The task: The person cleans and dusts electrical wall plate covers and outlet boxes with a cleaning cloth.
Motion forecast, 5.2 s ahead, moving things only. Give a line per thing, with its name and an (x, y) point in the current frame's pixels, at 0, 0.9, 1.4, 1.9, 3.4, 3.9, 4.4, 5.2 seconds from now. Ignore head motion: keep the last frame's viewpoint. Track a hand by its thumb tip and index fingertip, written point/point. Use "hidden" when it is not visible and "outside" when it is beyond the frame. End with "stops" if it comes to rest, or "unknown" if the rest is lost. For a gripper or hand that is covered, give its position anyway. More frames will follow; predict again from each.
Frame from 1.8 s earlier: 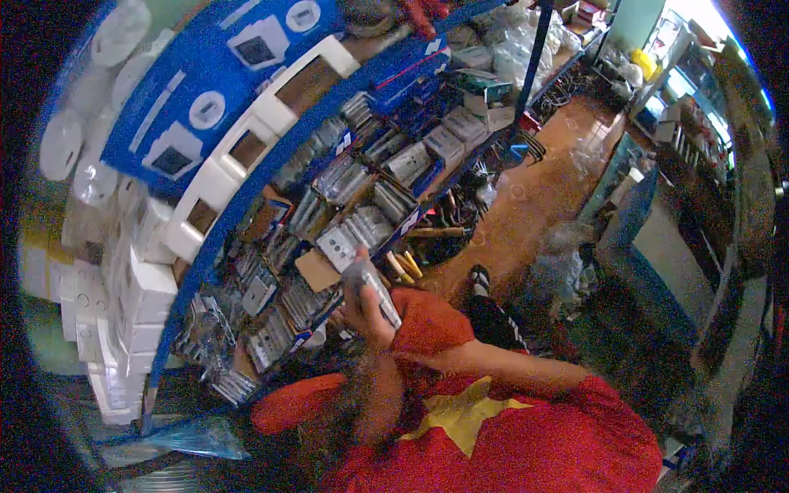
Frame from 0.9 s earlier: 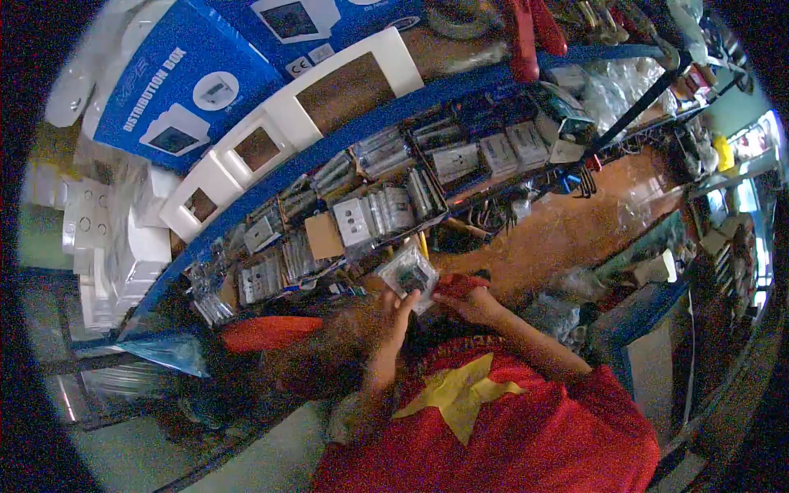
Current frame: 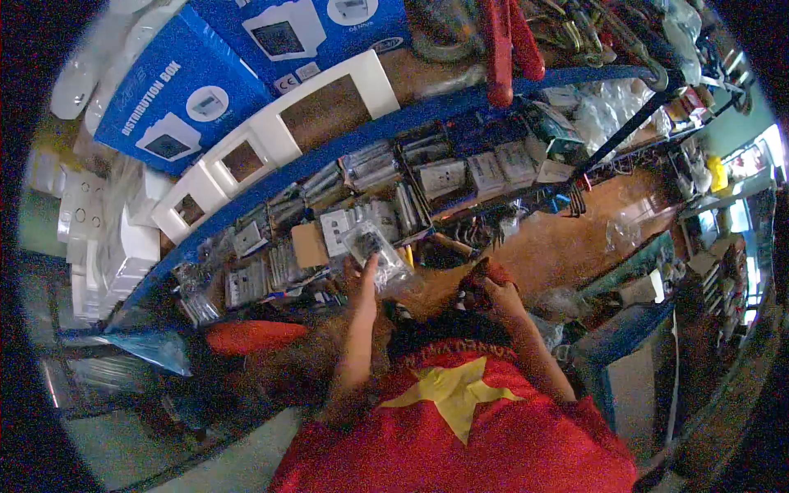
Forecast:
red cleaning cloth: (483, 279) (507, 281) (509, 284) (502, 283) (504, 286) (516, 288) (508, 291) (521, 292)
plastic-wrapped white outlet plate: (376, 256) (388, 238) (383, 237) (399, 252) (400, 204) (395, 209) (395, 209) (368, 202)
left hand: (374, 255)/(356, 252) (394, 247)/(374, 235) (395, 257)/(379, 239) (378, 269)/(376, 268) (423, 225)/(413, 227) (352, 231)/(333, 219) (355, 232)/(341, 218) (363, 212)/(355, 213)
right hand: (475, 279)/(473, 274) (505, 278)/(499, 275) (503, 278)/(497, 277) (499, 279)/(498, 273) (501, 284)/(495, 284) (513, 285)/(505, 286) (511, 286)/(506, 287) (522, 288)/(516, 287)

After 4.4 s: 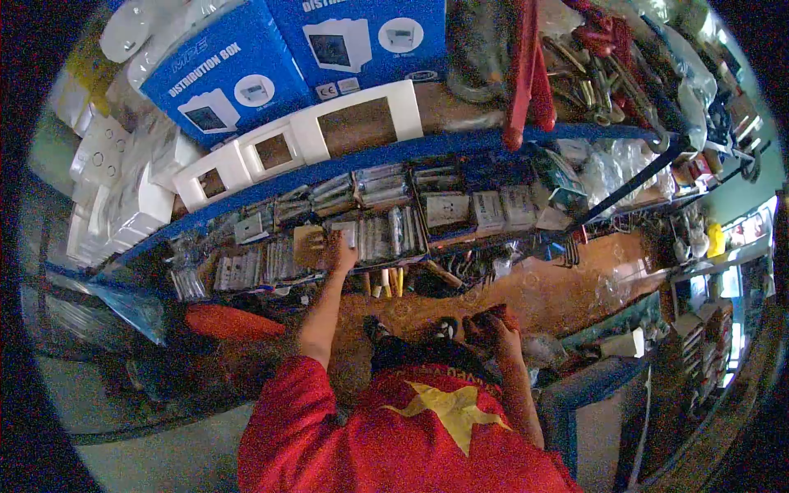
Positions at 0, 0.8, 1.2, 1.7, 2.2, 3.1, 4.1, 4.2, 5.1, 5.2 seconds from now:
red cleaning cloth: (491, 324) (503, 327) (499, 319) (514, 323) (538, 288) (520, 296) (523, 287) (569, 258) (481, 305) (468, 335)
plastic-wrapped white outlet plate: (396, 229) (373, 217) (343, 197) (347, 205) stops
plastic-wrapped white outlet plate: (446, 210) (446, 210) (446, 210) (446, 210) (444, 211) (504, 243) (481, 265) (490, 282) (467, 230) (446, 238)
left hand: (354, 245)/(343, 228) (366, 226)/(358, 225) (351, 214)/(357, 213) (432, 217)/(430, 201) (433, 223)/(440, 213) (468, 306)/(489, 266) (452, 275)/(480, 255) (450, 279)/(488, 256) (435, 250)/(482, 223) (417, 233)/(468, 214)
right hand: (494, 320)/(489, 320) (504, 323)/(499, 322) (497, 316)/(493, 316) (515, 317)/(507, 316) (544, 303)/(535, 283) (489, 293)/(507, 258) (498, 290)/(519, 257) (549, 261)/(560, 235) (452, 316)/(472, 272) (444, 339)/(453, 305)

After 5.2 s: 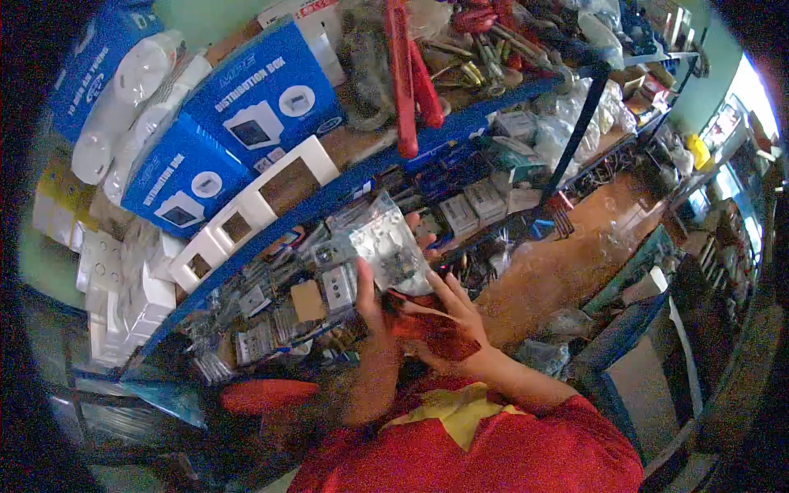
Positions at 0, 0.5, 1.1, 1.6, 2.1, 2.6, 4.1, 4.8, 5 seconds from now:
red cleaning cloth: (432, 328) (431, 281) (467, 290) (480, 301) (419, 315) (438, 313) (469, 329) (523, 324) (520, 305)
plastic-wrapped white outlet plate: (388, 251) (422, 310) (427, 290) (421, 291) (386, 268) (395, 273) (333, 251) (325, 254) (325, 254)
plastic-wrapped white outlet plate: (417, 230) (417, 230) (417, 230) (417, 230) (417, 230) (417, 230) (417, 230) (425, 229) (416, 212)
left hand: (359, 255)/(404, 224) (394, 265)/(432, 247) (416, 279)/(439, 267) (399, 267)/(423, 258) (367, 261)/(389, 246) (400, 277)/(413, 271) (343, 259)/(331, 235) (425, 234)/(425, 229) (415, 224)/(412, 222)
right hand: (415, 339)/(405, 305) (428, 309)/(421, 252) (446, 303)/(460, 256) (464, 309)/(468, 287) (412, 332)/(414, 288) (432, 313)/(431, 296) (458, 323)/(459, 323) (511, 316)/(512, 317) (516, 300)/(514, 296)

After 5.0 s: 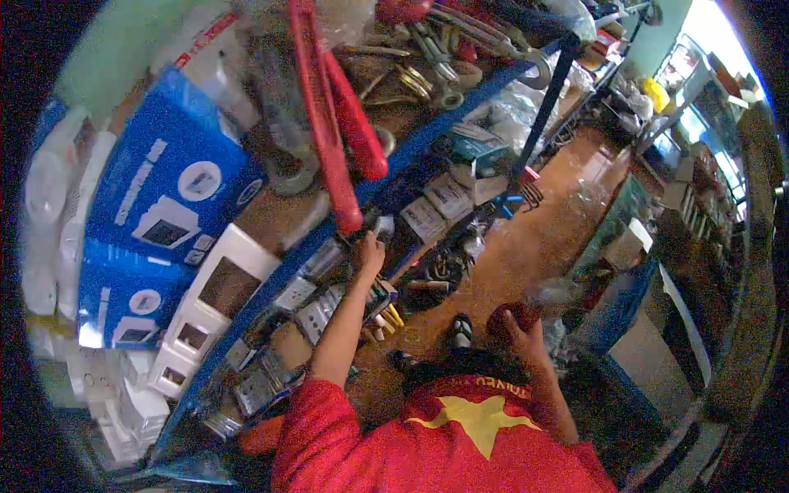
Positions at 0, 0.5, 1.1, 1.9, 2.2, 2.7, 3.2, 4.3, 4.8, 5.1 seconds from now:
red cleaning cloth: (510, 322) (367, 333) (414, 376) (428, 407) (497, 356) (389, 365) (386, 383) (432, 350) (331, 438) (226, 477)
plastic-wrapped white outlet plate: (377, 230) (410, 272) (382, 325) (377, 330) (410, 341) (400, 314) (407, 392) (370, 360) (239, 441) outside
left hand: (380, 243)/(376, 241) (364, 291)/(392, 274) (326, 318)/(356, 276) (325, 317)/(356, 275) (364, 326)/(390, 286) (367, 335)/(380, 302) (353, 387)/(378, 324) (331, 346)/(367, 297) (222, 437)/(222, 395) (228, 480)/(224, 446)
right hand: (505, 318)/(503, 312) (397, 358)/(379, 330) (426, 379)/(426, 366) (431, 408)/(421, 384) (481, 383)/(468, 328) (407, 399)/(383, 370) (402, 402)/(382, 360) (431, 327)/(420, 316) (308, 473)/(270, 457) (246, 488)/(212, 471)

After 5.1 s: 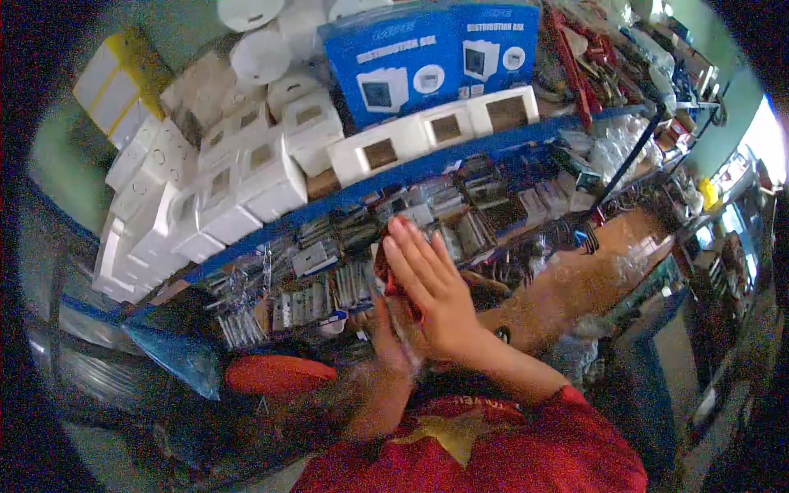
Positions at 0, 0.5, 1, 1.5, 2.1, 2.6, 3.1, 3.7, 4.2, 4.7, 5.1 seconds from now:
red cleaning cloth: (394, 271) (359, 364) (440, 357) (525, 300) (560, 254) (562, 256) (471, 246) (473, 331) (484, 366) (456, 373) (519, 344)
plastic-wrapped white outlet plate: (401, 308) (337, 315) (398, 280) (403, 201) hidden hidden hidden hidden hidden hidden hidden
plastic-wrapped white outlet plate: hidden hidden hidden hidden (497, 198) (504, 191) (452, 266) (435, 291) (447, 338) (421, 347) (473, 339)
left hand: (370, 293)/(391, 247) (310, 323)/(340, 290) (375, 257)/(398, 254) (390, 202)/(391, 204) (493, 206)/(490, 199) (492, 201)/(487, 198) (448, 254)/(453, 235) (424, 287)/(440, 270) (427, 323)/(430, 288) (402, 326)/(415, 308) (444, 367)/(435, 325)
right hand: (399, 305)/(391, 248) (357, 371)/(347, 328) (445, 365)/(437, 352) (532, 301)/(523, 298) (576, 255)/(568, 257) (576, 246)/(564, 246) (464, 267)/(462, 233) (445, 370)/(459, 307) (475, 395)/(477, 367) (445, 399)/(441, 381) (520, 330)/(509, 323)

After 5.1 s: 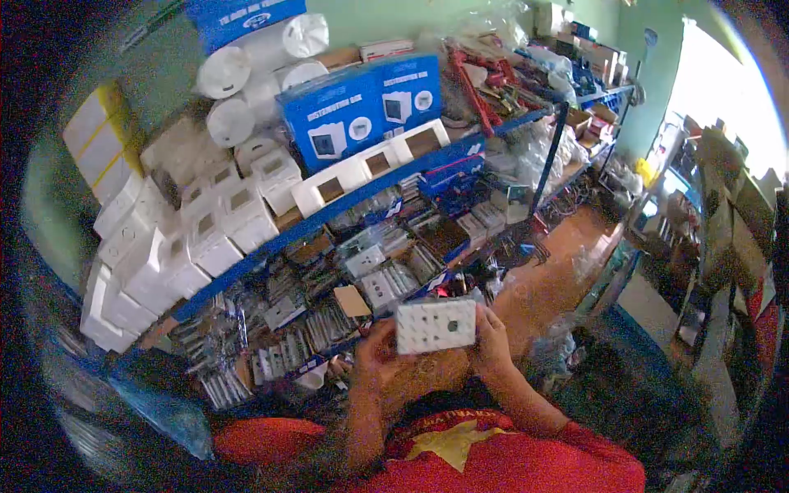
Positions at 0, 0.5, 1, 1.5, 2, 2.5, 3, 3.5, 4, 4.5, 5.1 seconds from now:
red cleaning cloth: (478, 323) (456, 346) (486, 258) (389, 293) (386, 284) (401, 284) (396, 293) (411, 300) (399, 321) (429, 322) (435, 282)
plastic-wrapped white outlet plate: (435, 325) (400, 305) (402, 287) (408, 281) (410, 294) (405, 318) (402, 321) (402, 284) (390, 280) (414, 293) (405, 286)
left hand: (416, 352)/(399, 319) (375, 300)/(382, 287) (355, 280)/(391, 258) (374, 274)/(406, 257) (376, 286)/(403, 269) (369, 293)/(399, 276) (367, 294)/(396, 276) (380, 288)/(410, 269) (368, 281)/(394, 263) (406, 302)/(397, 289) (369, 274)/(404, 263)
right hand: (475, 309)/(464, 308) (466, 319)/(458, 308) (465, 268)/(484, 226) (424, 305)/(413, 284) (415, 300)/(399, 271) (412, 305)/(405, 274) (408, 306)/(399, 278) (414, 310)/(424, 268) (404, 326)/(408, 285) (433, 326)/(431, 310) (441, 274)/(436, 289)

